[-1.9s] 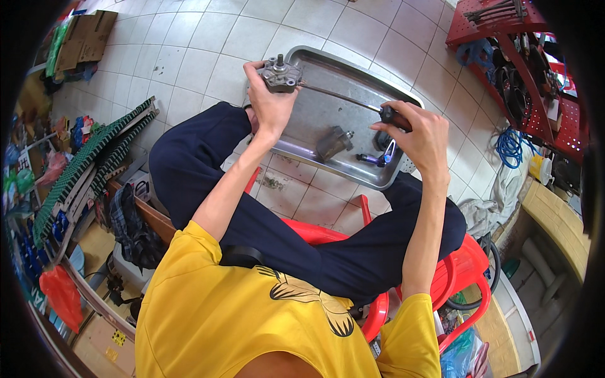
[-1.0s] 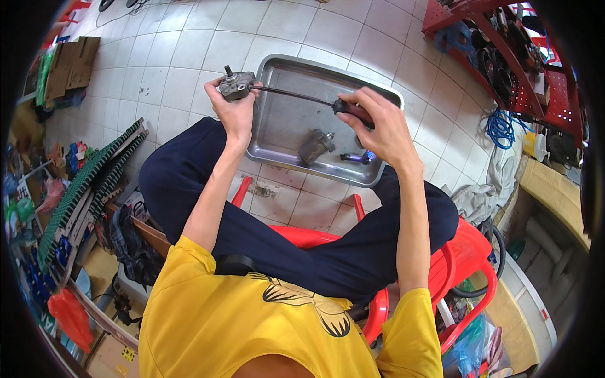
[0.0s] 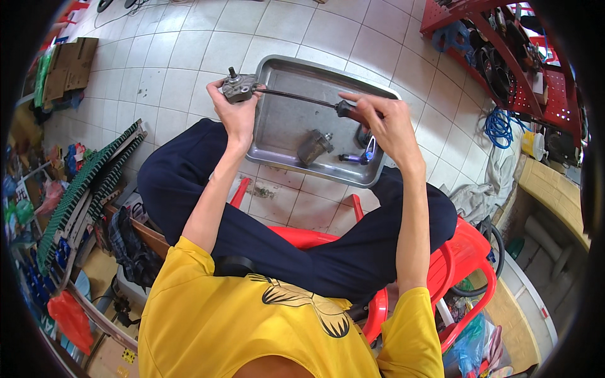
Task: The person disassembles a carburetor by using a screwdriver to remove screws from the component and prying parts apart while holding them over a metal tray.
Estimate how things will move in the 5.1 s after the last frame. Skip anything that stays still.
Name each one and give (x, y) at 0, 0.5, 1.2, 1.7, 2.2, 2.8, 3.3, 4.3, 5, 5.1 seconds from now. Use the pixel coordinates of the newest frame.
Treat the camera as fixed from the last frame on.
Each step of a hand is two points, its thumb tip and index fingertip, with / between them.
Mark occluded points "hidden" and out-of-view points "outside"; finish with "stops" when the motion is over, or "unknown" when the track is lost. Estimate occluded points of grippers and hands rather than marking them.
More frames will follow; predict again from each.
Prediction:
grey metal cylindrical engine part (carburetor) with shaft: (239, 89) (237, 88) (237, 87) (238, 87) (235, 86) (238, 88) (243, 88) (252, 89) stops
long screwdriver with red and black handle: (331, 105) (329, 101) (328, 106) (330, 102) (329, 99) (334, 97) (334, 109) (342, 112) stops
left hand: (260, 89)/(232, 82) (257, 88)/(231, 82) (254, 89)/(230, 82) (255, 87)/(231, 82) (252, 88)/(229, 81) (251, 89)/(230, 81) (254, 91)/(232, 82) (271, 91)/(240, 81) stops
right hand: (349, 104)/(345, 97) (346, 105)/(350, 83) (346, 112)/(352, 100) (348, 108)/(353, 104) (353, 111)/(352, 96) (358, 106)/(361, 90) (355, 112)/(354, 113) (356, 112)/(363, 115) (356, 110)/(361, 107) (355, 114)/(361, 108)

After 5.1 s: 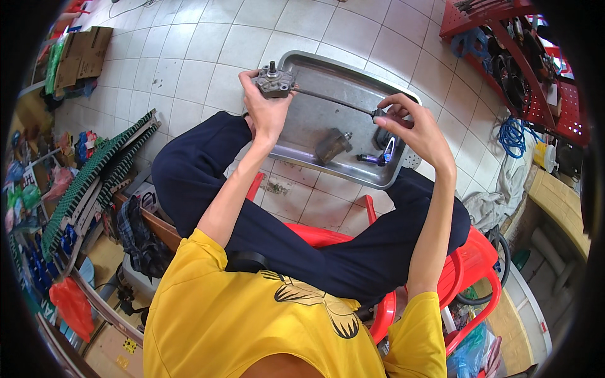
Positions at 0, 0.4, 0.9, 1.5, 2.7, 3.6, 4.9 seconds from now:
grey metal cylindrical engine part (carburetor) with shaft: (274, 85) (274, 84) (278, 85) (277, 86) (275, 85) (279, 85) (287, 87)
long screwdriver with red and black handle: (365, 112) (365, 116) (366, 116) (366, 113) (364, 113) (369, 114) (382, 101)
left hand: (296, 87)/(263, 74) (296, 86)/(264, 74) (297, 87)/(267, 75) (294, 89)/(269, 76) (296, 89)/(265, 76) (300, 88)/(268, 75) (310, 94)/(278, 80)
right hand: (378, 115)/(383, 110) (375, 118)/(379, 119) (371, 126)/(382, 118) (372, 119)/(379, 102) (368, 125)/(383, 118) (366, 131)/(384, 109) (373, 115)/(390, 110)

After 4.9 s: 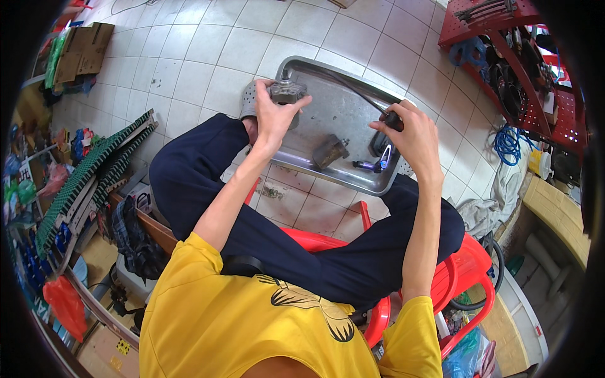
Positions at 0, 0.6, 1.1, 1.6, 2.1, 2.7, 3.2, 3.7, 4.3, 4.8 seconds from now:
grey metal cylindrical engine part (carburetor) with shaft: (286, 93) (290, 99) (290, 98) (281, 96) (267, 84) (280, 90) (283, 93) stops
long screwdriver with red and black handle: (380, 109) (339, 102) (329, 98) (315, 118) (321, 113) (333, 100) (333, 98) (320, 115) (315, 128) (315, 119)
left hand: (308, 100)/(278, 85) (302, 87)/(300, 91) (296, 86)/(299, 90) (285, 81)/(290, 86) (281, 76)/(261, 79) (300, 83)/(289, 81) (278, 67)/(294, 80) (265, 73)/(298, 79) (261, 71)/(291, 77) (265, 74)/(293, 80)
right hand: (371, 122)/(387, 117) (332, 114)/(331, 108) (324, 112)/(323, 103) (312, 130)/(319, 122) (314, 127)/(323, 117) (321, 121)/(331, 105) (332, 109)/(330, 101) (318, 131)/(324, 122) (308, 150)/(323, 136) (310, 132)/(320, 128)

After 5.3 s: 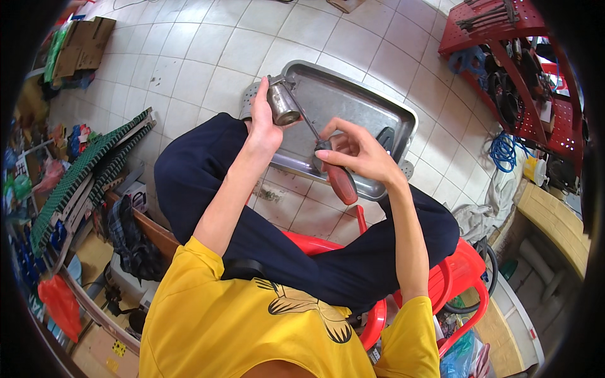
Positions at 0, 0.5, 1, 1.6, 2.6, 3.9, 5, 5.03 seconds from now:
left hand: (260, 78)/(285, 83) (258, 80)/(283, 83) (258, 79)/(281, 82) (258, 80)/(284, 84) (260, 81)/(284, 84) (256, 81)/(279, 82) (247, 82)/(254, 88) (247, 82)/(254, 89)
right hand: (318, 155)/(325, 145) (318, 153)/(324, 144) (320, 152)/(325, 142) (317, 154)/(325, 146) (322, 156)/(329, 144) (321, 140)/(326, 136) (323, 127)/(314, 131) (323, 127)/(314, 131)

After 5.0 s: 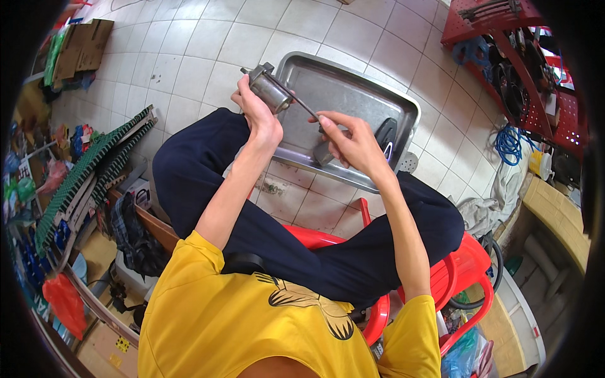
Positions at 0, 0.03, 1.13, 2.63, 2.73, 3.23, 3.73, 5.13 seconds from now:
right hand: (322, 119)/(313, 123) (322, 119)/(313, 122) (310, 135)/(316, 123) (320, 128)/(324, 109) (318, 131)/(325, 112) (323, 122)/(316, 124) (317, 132)/(326, 125) (321, 137)/(324, 116)

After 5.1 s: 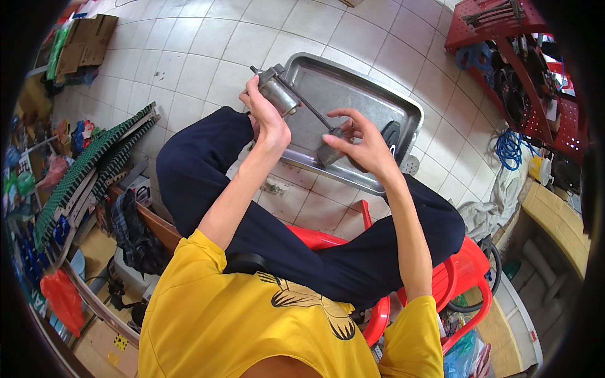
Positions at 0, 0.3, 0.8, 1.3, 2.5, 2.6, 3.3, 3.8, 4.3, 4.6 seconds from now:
left hand: (252, 78)/(259, 82) (256, 77)/(262, 81) (256, 77)/(263, 81) (257, 76)/(263, 79) (260, 77)/(267, 81) (262, 77)/(270, 81) (256, 79)/(276, 81) (250, 73)/(258, 78) stops
right hand: (323, 138)/(327, 118) (322, 146)/(327, 127) (326, 132)/(316, 130) (325, 134)/(327, 135) (330, 128)/(313, 126) (328, 132)/(314, 126) (324, 135)/(315, 123) (327, 127)/(315, 123) (321, 141)/(326, 115) (331, 131)/(326, 117)

